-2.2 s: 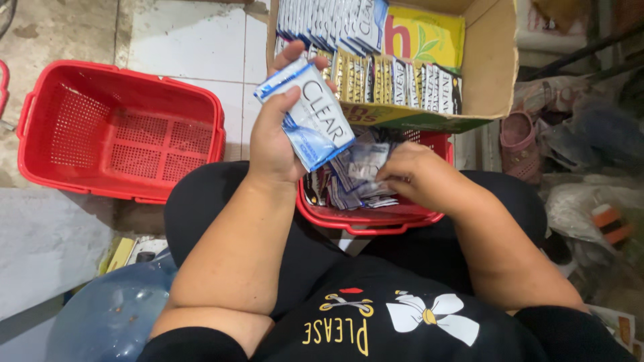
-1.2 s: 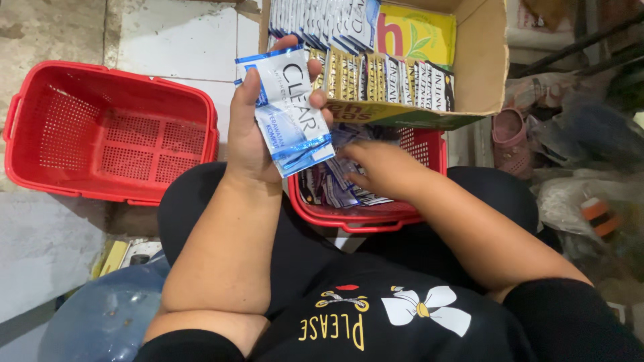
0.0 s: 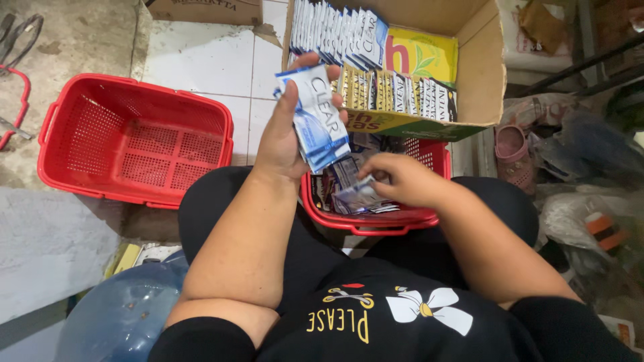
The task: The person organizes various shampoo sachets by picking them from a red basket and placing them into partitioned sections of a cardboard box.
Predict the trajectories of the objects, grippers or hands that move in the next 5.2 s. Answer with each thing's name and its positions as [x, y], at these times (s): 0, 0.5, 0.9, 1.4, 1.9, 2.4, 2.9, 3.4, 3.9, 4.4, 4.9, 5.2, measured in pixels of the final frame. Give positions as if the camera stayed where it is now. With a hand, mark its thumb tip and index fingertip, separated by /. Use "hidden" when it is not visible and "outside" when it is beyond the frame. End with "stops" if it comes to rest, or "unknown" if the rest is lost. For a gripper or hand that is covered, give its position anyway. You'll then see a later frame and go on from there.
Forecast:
stack of blue-white Clear sachets: [315, 117] [375, 184] [342, 142] [365, 152] [409, 55] [367, 65] [366, 71] [373, 73] [373, 69] [373, 69] [374, 67] [378, 60]
left hand: [288, 83]/[314, 58] [370, 134]/[408, 140] [364, 147]/[347, 103] [388, 158]/[367, 111] [351, 112]/[300, 52] [313, 67]/[274, 35] [309, 67]/[275, 41] [305, 66]/[274, 41] [305, 68]/[276, 43] [304, 67]/[276, 44] [302, 71]/[274, 42] [285, 78]/[265, 47]
right hand: [375, 189]/[364, 177] [396, 163]/[410, 109] [405, 160]/[380, 145] [389, 156]/[370, 137] [427, 44]/[426, 12] [378, 39]/[371, 14] [376, 38]/[360, 1] [386, 38]/[384, 10] [379, 55]/[359, 0] [374, 53]/[359, 1] [380, 50]/outside [406, 65]/[386, 19]

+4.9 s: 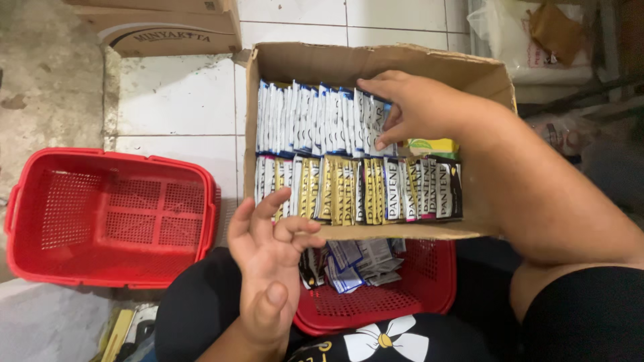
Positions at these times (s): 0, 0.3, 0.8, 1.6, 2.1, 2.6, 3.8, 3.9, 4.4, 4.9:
stack of blue-white Clear sachets: hidden hidden hidden [390, 314] [363, 332] [307, 301] [296, 284] [295, 285] [292, 283] [321, 299]
blue-white Clear sachet: hidden hidden hidden hidden hidden hidden [367, 268] [364, 251] [363, 293] [369, 329]
left hand: [279, 285]/[247, 195] [260, 278]/[235, 212] [222, 297]/[212, 267] [301, 309]/[311, 292] [347, 328]/[362, 304] [294, 314]/[308, 288] [298, 300]/[298, 276] [294, 301]/[293, 275] [279, 299]/[281, 267] [296, 302]/[316, 278]
right hand: [380, 147]/[357, 77] [411, 201]/[386, 143] [390, 250]/[384, 227] [422, 307]/[417, 296] [390, 313]/[384, 298] [385, 279]/[379, 257] [379, 270]/[369, 250] [377, 259]/[367, 232] [374, 285]/[368, 259] [396, 327]/[411, 304]

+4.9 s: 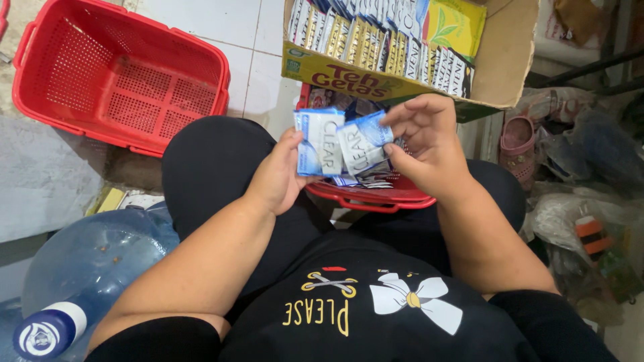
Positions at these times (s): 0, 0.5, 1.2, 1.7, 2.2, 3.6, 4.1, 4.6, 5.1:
stack of blue-white Clear sachets: [319, 143] [333, 184] [337, 153] [337, 161] [291, 148] [295, 150] [337, 187] [327, 182] [272, 149]
blue-white Clear sachet: [364, 143] [345, 190] hidden hidden hidden hidden hidden hidden hidden
blue-white Clear sachet: hidden hidden hidden hidden hidden [386, 174] [339, 188] hidden hidden
left hand: [296, 134]/[317, 126] [327, 149]/[351, 158] [326, 151]/[344, 133] [326, 165]/[344, 145] [294, 145]/[309, 123] [289, 129]/[314, 123] [342, 185]/[362, 181] [332, 173]/[351, 170] [263, 131]/[284, 117]
right hand: [389, 149]/[409, 107] [353, 173]/[321, 149] [340, 203]/[358, 113] [344, 208]/[351, 121] [377, 151]/[369, 122] [411, 160]/[408, 163] [372, 155]/[347, 150] [346, 164]/[326, 140] [396, 149]/[384, 145]

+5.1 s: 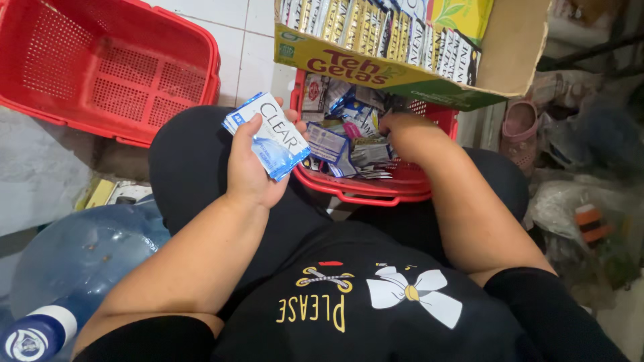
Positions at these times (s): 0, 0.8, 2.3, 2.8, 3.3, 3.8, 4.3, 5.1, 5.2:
stack of blue-white Clear sachets: [267, 136] [264, 131] [213, 111] [215, 111] [217, 109] [224, 111] [249, 121] [317, 181] [327, 188]
blue-white Clear sachet: hidden hidden hidden hidden hidden [355, 131] [378, 142] [338, 201] [335, 194]
left hand: [256, 117]/[279, 101] [252, 114]/[276, 96] [210, 101]/[211, 70] [215, 103]/[214, 72] [222, 103]/[218, 70] [226, 104]/[226, 71] [251, 111]/[258, 83] [327, 146]/[355, 170] [331, 165]/[354, 175]
right hand: [396, 134]/[383, 129] [392, 151]/[403, 131] [348, 164]/[333, 150] [353, 144]/[343, 129] [324, 121]/[322, 90] [378, 131]/[382, 115] [406, 155]/[401, 159] [362, 172]/[360, 156] [349, 157]/[347, 147]

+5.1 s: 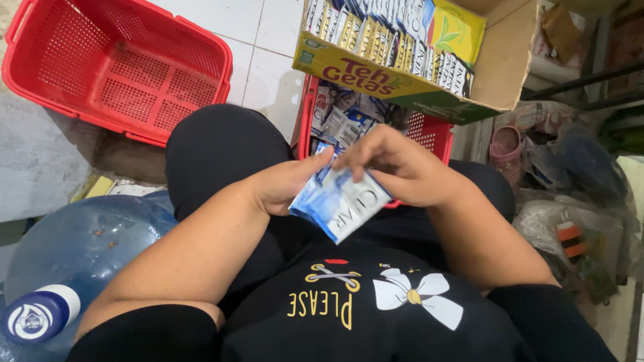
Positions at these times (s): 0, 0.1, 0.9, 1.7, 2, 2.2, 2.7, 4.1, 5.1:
stack of blue-white Clear sachets: [320, 186] [331, 191] [266, 126] [262, 124] [261, 124] [262, 125] [272, 125] [260, 120] [305, 133]
blue-white Clear sachet: hidden hidden [334, 127] [340, 126] [345, 127] [347, 132] [354, 132] hidden hidden
left hand: [332, 153]/[356, 177] [335, 171]/[356, 182] [271, 119]/[288, 105] [261, 114]/[272, 96] [261, 115]/[273, 99] [262, 115]/[274, 99] [259, 105]/[290, 102] [263, 115]/[267, 92] [295, 149]/[313, 114]
right hand: [367, 175]/[366, 160] [355, 162]/[354, 152] [357, 144]/[348, 134] [360, 165]/[347, 141] [358, 165]/[348, 137] [369, 155]/[359, 141] [387, 144]/[381, 130] [321, 169]/[305, 139] [321, 211]/[310, 156]

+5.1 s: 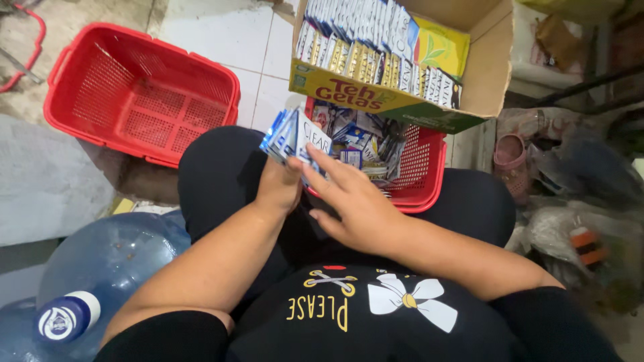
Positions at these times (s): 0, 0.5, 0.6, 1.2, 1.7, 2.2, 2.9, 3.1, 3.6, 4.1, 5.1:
stack of blue-white Clear sachets: [299, 144] [331, 178] [333, 175] [390, 139] outside [407, 35] [407, 17] [407, 20] outside outside [418, 10]
left hand: [290, 159]/[307, 127] [320, 171]/[348, 151] [332, 174]/[349, 154] [406, 150]/[395, 94] [353, 42]/outside [318, 8]/outside outside [325, 1]/outside [375, 52]/[378, 10] [374, 50]/[377, 4] [360, 39]/[363, 19]
right hand: [318, 215]/[302, 163] [343, 187]/[360, 129] [340, 192]/[357, 134] [403, 154]/[384, 124] [488, 2]/outside [417, 37]/[416, 13] [423, 16]/outside [418, 16]/outside [402, 23]/outside [400, 29]/outside [417, 18]/outside

